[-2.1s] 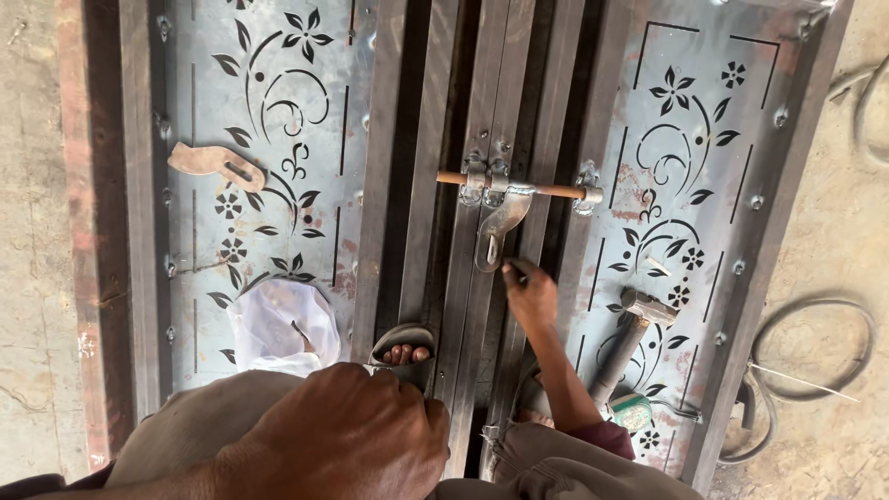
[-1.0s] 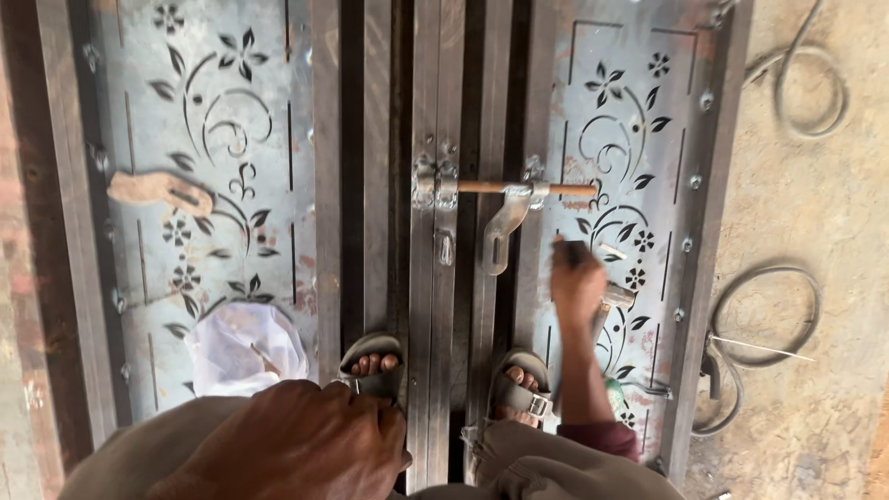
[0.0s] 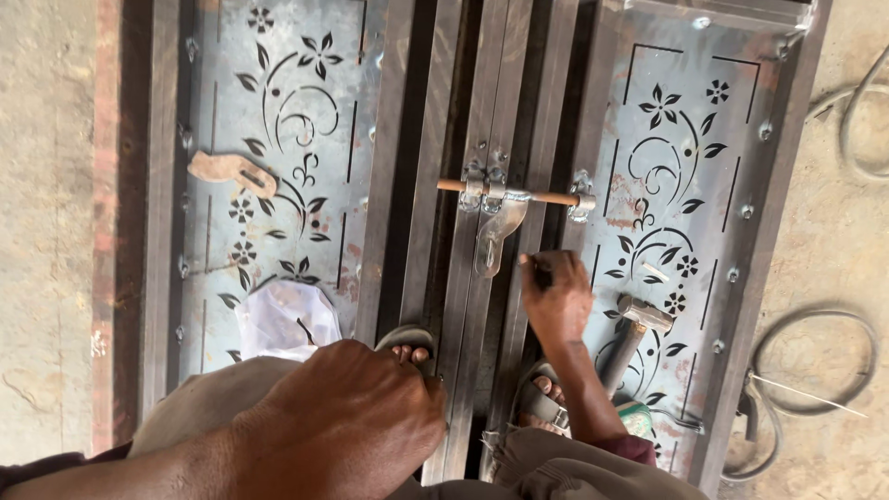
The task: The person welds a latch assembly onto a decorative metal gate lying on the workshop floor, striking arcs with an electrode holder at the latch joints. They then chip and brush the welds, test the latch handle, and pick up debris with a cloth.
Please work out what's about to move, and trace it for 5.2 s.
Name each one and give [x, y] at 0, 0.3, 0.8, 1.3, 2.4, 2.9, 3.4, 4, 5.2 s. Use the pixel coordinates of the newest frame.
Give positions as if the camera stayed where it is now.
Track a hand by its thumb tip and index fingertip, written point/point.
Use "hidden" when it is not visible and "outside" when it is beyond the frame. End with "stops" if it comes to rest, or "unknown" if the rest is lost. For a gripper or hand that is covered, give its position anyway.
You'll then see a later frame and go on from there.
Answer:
hammer: [628, 344] [628, 344] [628, 344] [628, 344] [659, 344] [647, 259] [691, 260] [692, 249] [656, 298]
left hand: [401, 428]/[379, 416] [407, 431]/[386, 414] [395, 421]/[371, 401] [369, 413]/[345, 387] [462, 424]/[424, 426] [495, 438]/[457, 438] [477, 430]/[442, 430] [493, 431]/[464, 432] [477, 429]/[455, 427]
right hand: [527, 257]/[539, 261] [504, 268]/[517, 268] [506, 271]/[513, 271] [567, 339]/[572, 345] [638, 361]/[662, 369] [663, 286]/[686, 273] [661, 282]/[641, 283] [646, 297]/[681, 279] [657, 315]/[690, 314]

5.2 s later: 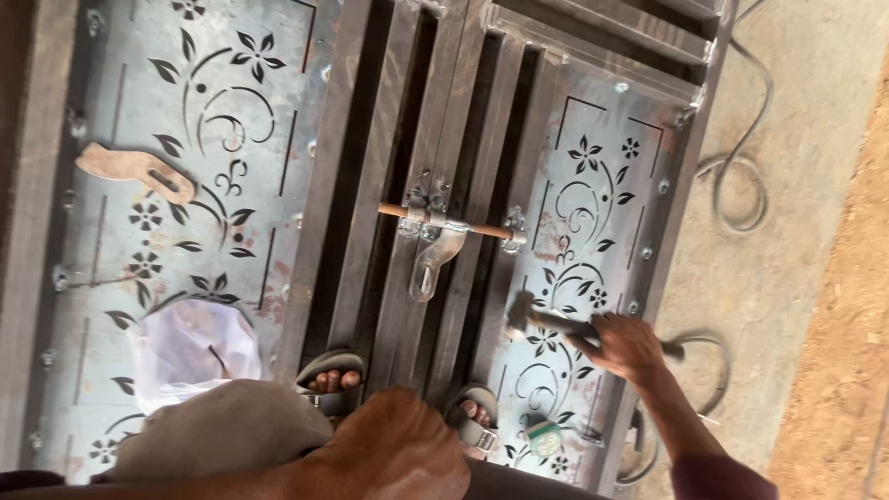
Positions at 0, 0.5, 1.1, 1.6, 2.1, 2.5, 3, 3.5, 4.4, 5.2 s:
sliding latch bolt with slotted handle: [450, 237] [443, 236] [439, 207] [432, 206] [440, 210] [430, 212] [439, 240] [441, 240] [469, 243] [476, 248]
hammer: [572, 328] [575, 367] [575, 367] [575, 367] [575, 367] [575, 367] [575, 367] [575, 367] [575, 367] [576, 384]
left hand: [405, 462]/[383, 462] [319, 440]/[301, 443] [266, 404]/[248, 403] [291, 408]/[274, 399] [320, 423]/[288, 419] [310, 414]/[292, 406] [338, 432]/[305, 413] [341, 443]/[301, 434] [321, 444]/[280, 431] [406, 470]/[374, 453]
right hand: [570, 339]/[596, 339] [435, 275]/[431, 277] [447, 235]/[443, 246] [460, 152]/[449, 144] [455, 167]/[445, 159] [442, 144]/[461, 139] [463, 277]/[463, 279] [436, 285]/[427, 306] [462, 290]/[455, 296] [546, 379]/[552, 371]

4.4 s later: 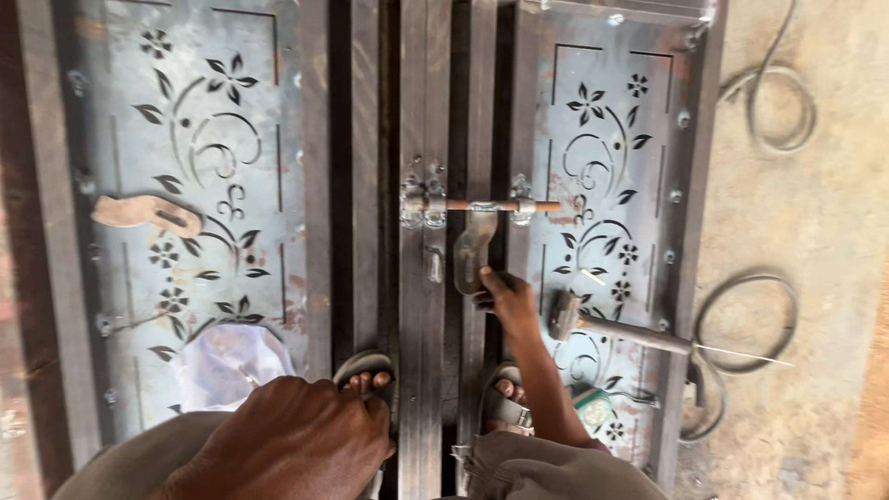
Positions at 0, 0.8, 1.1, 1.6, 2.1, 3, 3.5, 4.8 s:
sliding latch bolt with slotted handle: [482, 221] [489, 225] [489, 225] [489, 225] [489, 225] [483, 226] [499, 222] [508, 220]
hammer: [611, 328] [620, 346] [596, 294] [593, 258] [593, 260] hidden hidden hidden
left hand: [357, 446]/[317, 438] [443, 460]/[411, 446] [470, 463]/[439, 451] [459, 458]/[432, 448] [460, 462]/[434, 455] [385, 441]/[360, 441] [380, 438]/[349, 445] [363, 452]/[337, 463]
right hand: [485, 270]/[480, 277] [590, 344]/[596, 335] [574, 321]/[575, 312] [574, 308]/[583, 293] [565, 285]/[574, 283] [479, 271]/[478, 270] [501, 260]/[492, 268] [505, 246]/[494, 264]

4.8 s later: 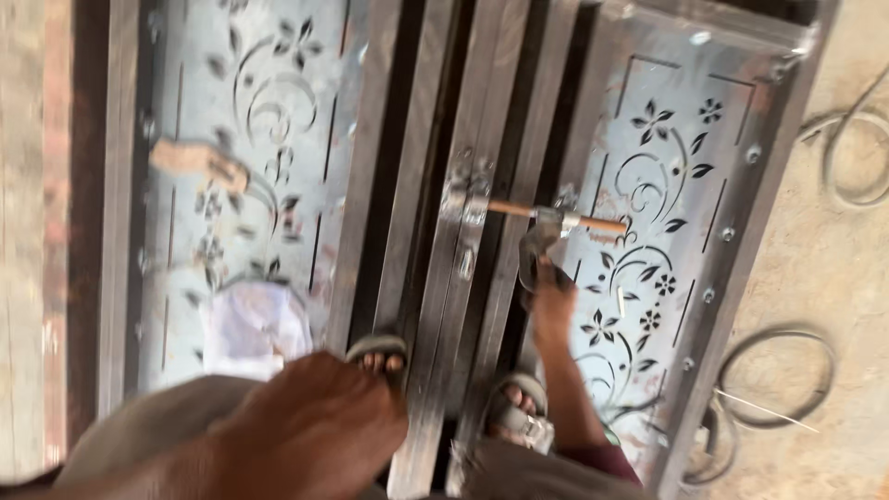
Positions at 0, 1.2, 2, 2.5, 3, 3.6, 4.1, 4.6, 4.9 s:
sliding latch bolt with slotted handle: [546, 228] [498, 217] [536, 220] [492, 212] [496, 214] [493, 215] [510, 215] [540, 229] [540, 229]
left hand: [367, 432]/[339, 437] [348, 403]/[336, 409] [365, 400]/[336, 423] [354, 387]/[330, 425] [368, 414]/[328, 424] [365, 412]/[329, 419] [349, 378]/[328, 379] [390, 394]/[359, 402] [453, 443]/[422, 438]
right hand: [536, 253]/[522, 269] [500, 251]/[492, 257] [537, 262]/[526, 261] [504, 253]/[510, 249] [489, 257]/[481, 264] [474, 268]/[478, 265] [498, 240]/[498, 245] [714, 299]/[721, 309] [778, 373]/[789, 367]

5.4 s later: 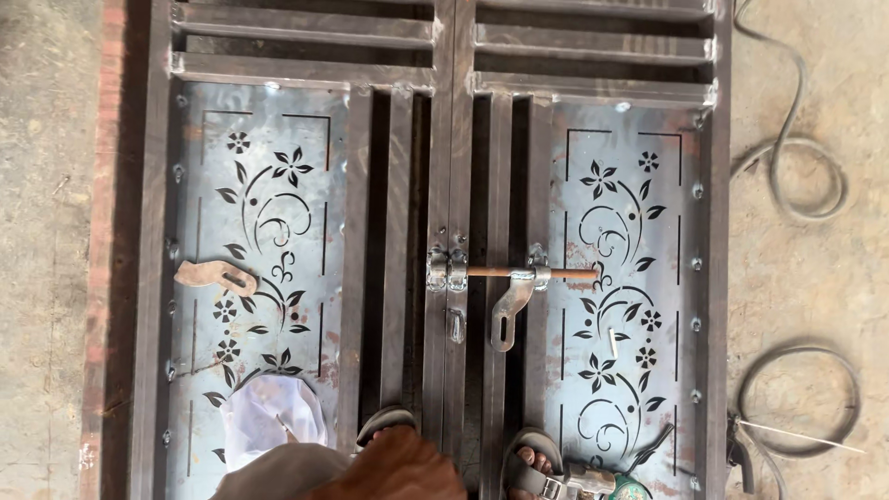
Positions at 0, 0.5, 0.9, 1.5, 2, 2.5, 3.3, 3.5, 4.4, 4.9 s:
left hand: [424, 479]/[399, 481] [390, 457]/[374, 467] outside outside outside outside outside outside outside outside
right hand: [614, 482]/[623, 466] [609, 483]/[621, 462] [530, 488]/[554, 483] outside outside outside outside outside outside outside

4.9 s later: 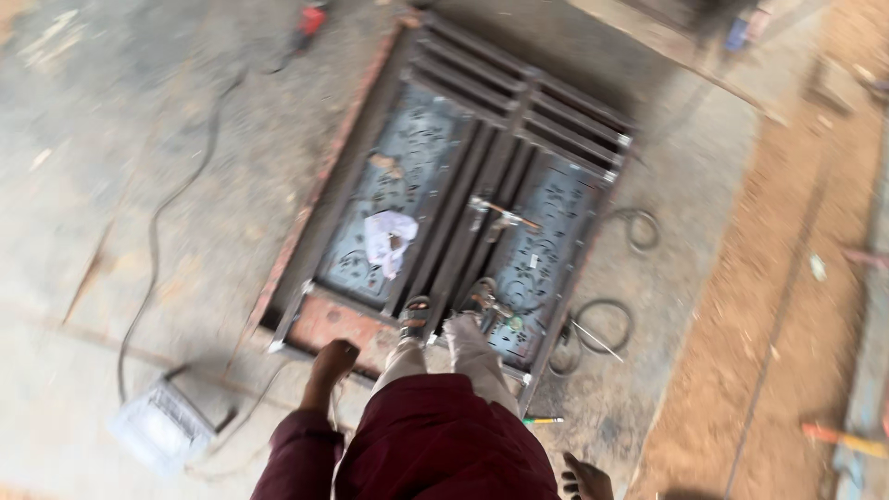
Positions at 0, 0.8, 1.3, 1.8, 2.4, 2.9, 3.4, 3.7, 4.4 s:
white plastic bag with parts: [389, 240] [389, 240] [389, 240] [389, 240] [389, 240] [378, 246] [378, 246] [374, 246] [304, 233]
left hand: [366, 340]/[363, 343] [357, 356]/[355, 360] [349, 340]/[344, 346] [361, 318]/[352, 309] [406, 314]/[405, 303] [388, 280]/[390, 262] [379, 267]/[379, 263] [370, 280]/[369, 271] [290, 251]/[290, 251]
right hand: [555, 435]/[553, 455] [561, 446]/[559, 451] [535, 457]/[531, 464] [530, 415]/[523, 426] [435, 332]/[435, 331] [375, 376]/[378, 375] [384, 395]/[384, 396] [382, 401]/[382, 403] [394, 378]/[395, 382]

